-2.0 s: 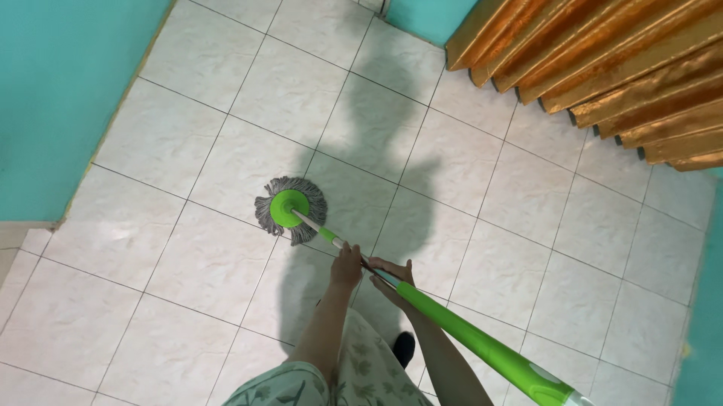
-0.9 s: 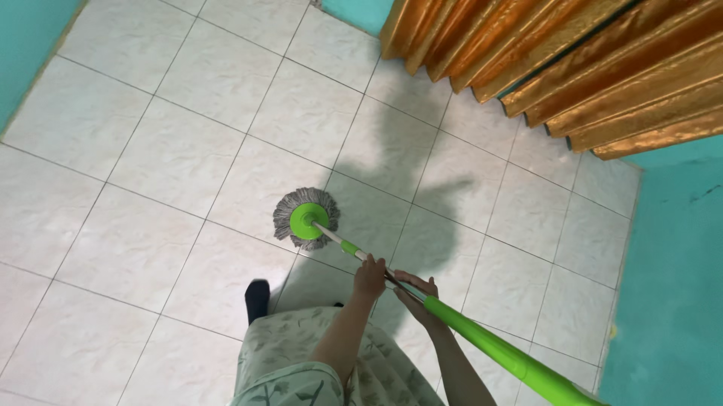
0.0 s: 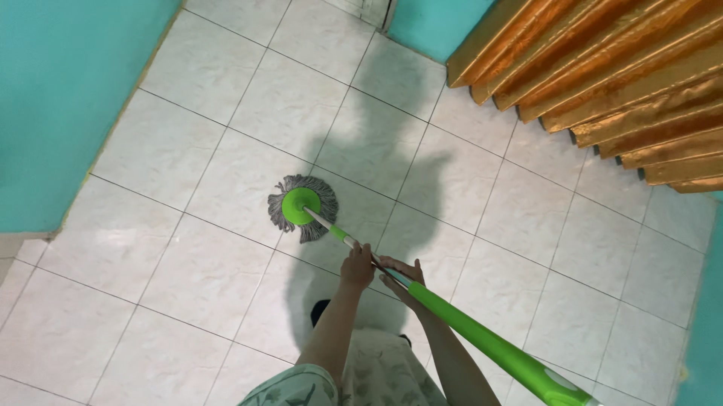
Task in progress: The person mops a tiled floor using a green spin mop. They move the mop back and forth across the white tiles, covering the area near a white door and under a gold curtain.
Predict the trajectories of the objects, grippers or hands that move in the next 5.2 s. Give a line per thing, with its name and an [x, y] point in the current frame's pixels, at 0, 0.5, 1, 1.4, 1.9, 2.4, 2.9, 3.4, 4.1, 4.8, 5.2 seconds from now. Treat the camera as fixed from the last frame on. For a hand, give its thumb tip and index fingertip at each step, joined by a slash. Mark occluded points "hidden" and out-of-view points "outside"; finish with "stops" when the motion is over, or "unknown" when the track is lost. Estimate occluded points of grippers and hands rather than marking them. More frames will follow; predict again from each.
green spin mop: [386, 272] [384, 280] [431, 302] [458, 313] [425, 294] [353, 288] [375, 294] [456, 309] [442, 292] [406, 274] [403, 275]
left hand: [373, 267]/[367, 250] [367, 270]/[363, 254] [412, 291]/[406, 278] [439, 304]/[430, 288] [409, 283]/[399, 272] [336, 278]/[330, 265] [354, 283]/[351, 272] [429, 298]/[426, 284] [421, 282]/[415, 271] [386, 261]/[386, 247] [382, 265]/[383, 251]
right hand: [381, 278]/[382, 264] [377, 288]/[379, 273] [429, 310]/[430, 295] [459, 322]/[459, 307] [424, 301]/[422, 289] [346, 299]/[345, 284] [369, 304]/[370, 289] [457, 318]/[459, 301] [442, 298]/[443, 285] [402, 278]/[407, 263] [402, 282]/[405, 266]

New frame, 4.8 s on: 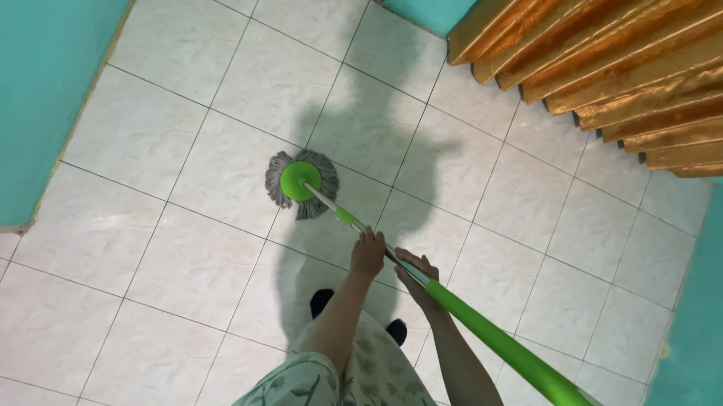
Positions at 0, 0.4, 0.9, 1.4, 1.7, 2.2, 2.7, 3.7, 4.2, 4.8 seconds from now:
green spin mop: [399, 263] [397, 264] [460, 271] [470, 268] [455, 264] [407, 258] [388, 277] [451, 301] [371, 276] [343, 288]
left hand: [378, 249]/[376, 236] [374, 254]/[374, 240] [433, 256]/[430, 246] [444, 259]/[441, 250] [429, 254]/[426, 245] [382, 248]/[380, 239] [367, 267]/[365, 255] [427, 288]/[425, 279] [361, 268]/[363, 254] [332, 271]/[336, 267]
right hand: [396, 269]/[400, 253] [395, 273]/[398, 257] [463, 279]/[465, 262] [473, 274]/[472, 265] [457, 269]/[455, 261] [405, 263]/[404, 252] [388, 287]/[388, 272] [456, 308]/[455, 298] [360, 280]/[362, 268] [374, 334]/[355, 311]

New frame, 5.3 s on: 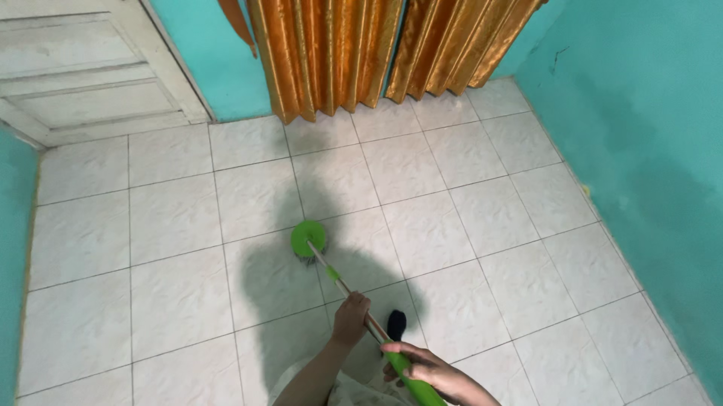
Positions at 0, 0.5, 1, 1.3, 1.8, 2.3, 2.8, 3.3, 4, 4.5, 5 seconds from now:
green spin mop: [375, 328] [405, 282] [399, 268] [402, 264] [423, 217] [408, 194] [461, 162] [442, 180] [399, 176] [464, 170] [500, 161]
left hand: [365, 311]/[366, 305] [393, 270]/[396, 265] [391, 260]/[394, 251] [392, 256]/[392, 247] [411, 220]/[409, 213] [396, 200]/[393, 186] [441, 167]/[439, 166] [433, 192]/[425, 183] [389, 185]/[381, 174] [445, 180]/[440, 171] [477, 170]/[473, 165]
right hand: [404, 372]/[381, 349] [414, 297]/[413, 279] [402, 275]/[401, 263] [407, 271]/[405, 256] [437, 232]/[442, 212] [418, 197]/[416, 186] [492, 165]/[489, 157] [466, 181]/[463, 176] [411, 173]/[407, 166] [486, 163]/[481, 155] [522, 155]/[516, 149]

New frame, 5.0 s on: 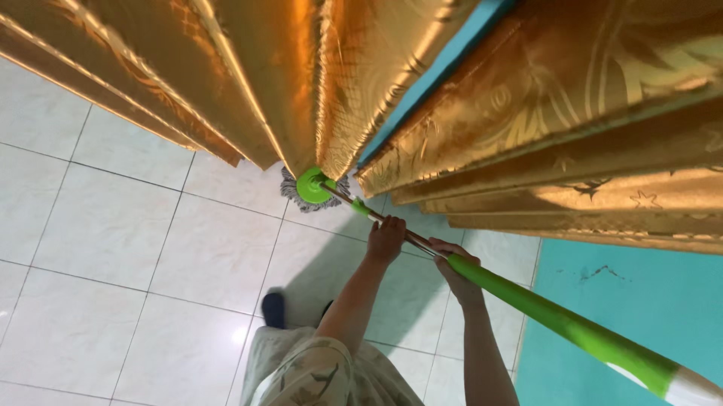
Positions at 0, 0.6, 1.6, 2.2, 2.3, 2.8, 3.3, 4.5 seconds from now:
green spin mop: [420, 242] [365, 232] [377, 263] [453, 273] [456, 268] [392, 259] [302, 256] [449, 267]
left hand: [400, 234]/[399, 226] [350, 229]/[347, 221] [361, 256]/[356, 240] [435, 269]/[431, 251] [439, 266]/[434, 251] [379, 256]/[372, 245] [294, 256]/[285, 241] [427, 259]/[423, 243]
right hand: [436, 256]/[432, 246] [377, 240]/[376, 231] [381, 274]/[381, 260] [465, 285]/[465, 273] [468, 280]/[468, 268] [402, 269]/[398, 255] [301, 262]/[298, 249] [467, 282]/[464, 265]

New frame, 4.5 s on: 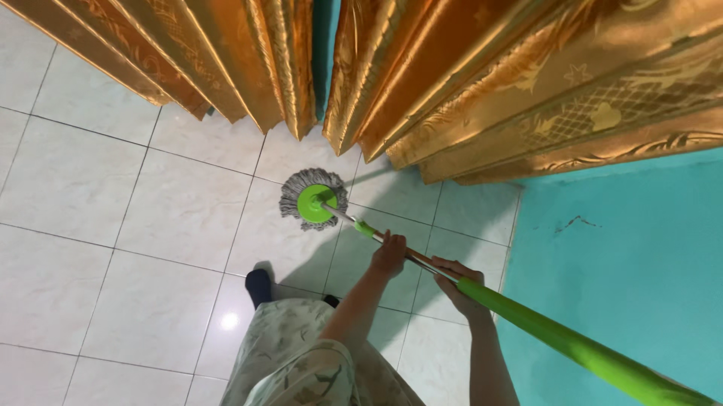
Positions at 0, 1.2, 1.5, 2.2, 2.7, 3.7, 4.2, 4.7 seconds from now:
green spin mop: [424, 262] [338, 229] [319, 229] [370, 239] [423, 243] [397, 240] [328, 233] [321, 235]
left hand: [405, 255]/[402, 239] [335, 232]/[324, 215] [314, 231]/[303, 211] [360, 241]/[355, 219] [408, 239]/[406, 227] [385, 240]/[382, 229] [318, 232]/[313, 221] [312, 234]/[306, 224]
right hand: [436, 275]/[435, 258] [343, 234]/[339, 223] [318, 234]/[314, 222] [373, 247]/[370, 233] [428, 246]/[426, 235] [399, 245]/[397, 238] [325, 238]/[322, 226] [319, 240]/[316, 228]

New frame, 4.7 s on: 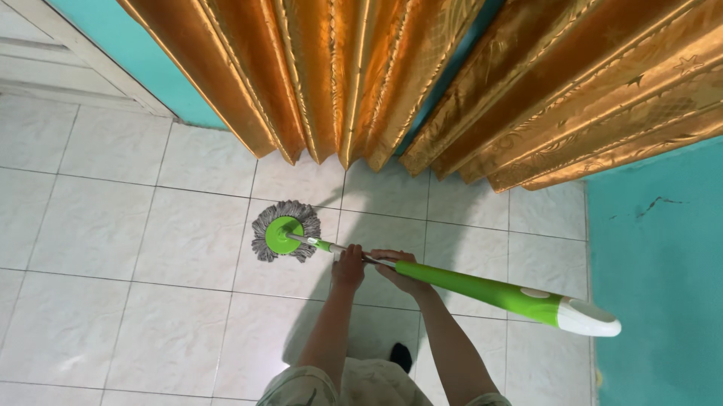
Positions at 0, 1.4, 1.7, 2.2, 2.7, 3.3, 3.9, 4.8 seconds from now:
green spin mop: [377, 262] [497, 285] [460, 278] [388, 268] [362, 276] [417, 280] [501, 294] [450, 276]
left hand: [366, 262]/[360, 252] [478, 283]/[471, 273] [443, 278]/[436, 269] [377, 270]/[369, 262] [354, 276]/[343, 262] [403, 280]/[393, 266] [483, 294]/[472, 280] [438, 280]/[429, 270]
right hand: [379, 267]/[374, 255] [508, 286]/[500, 280] [467, 281]/[461, 274] [388, 273]/[384, 264] [362, 282]/[359, 271] [420, 287]/[417, 274] [511, 300]/[506, 286] [456, 284]/[451, 271]

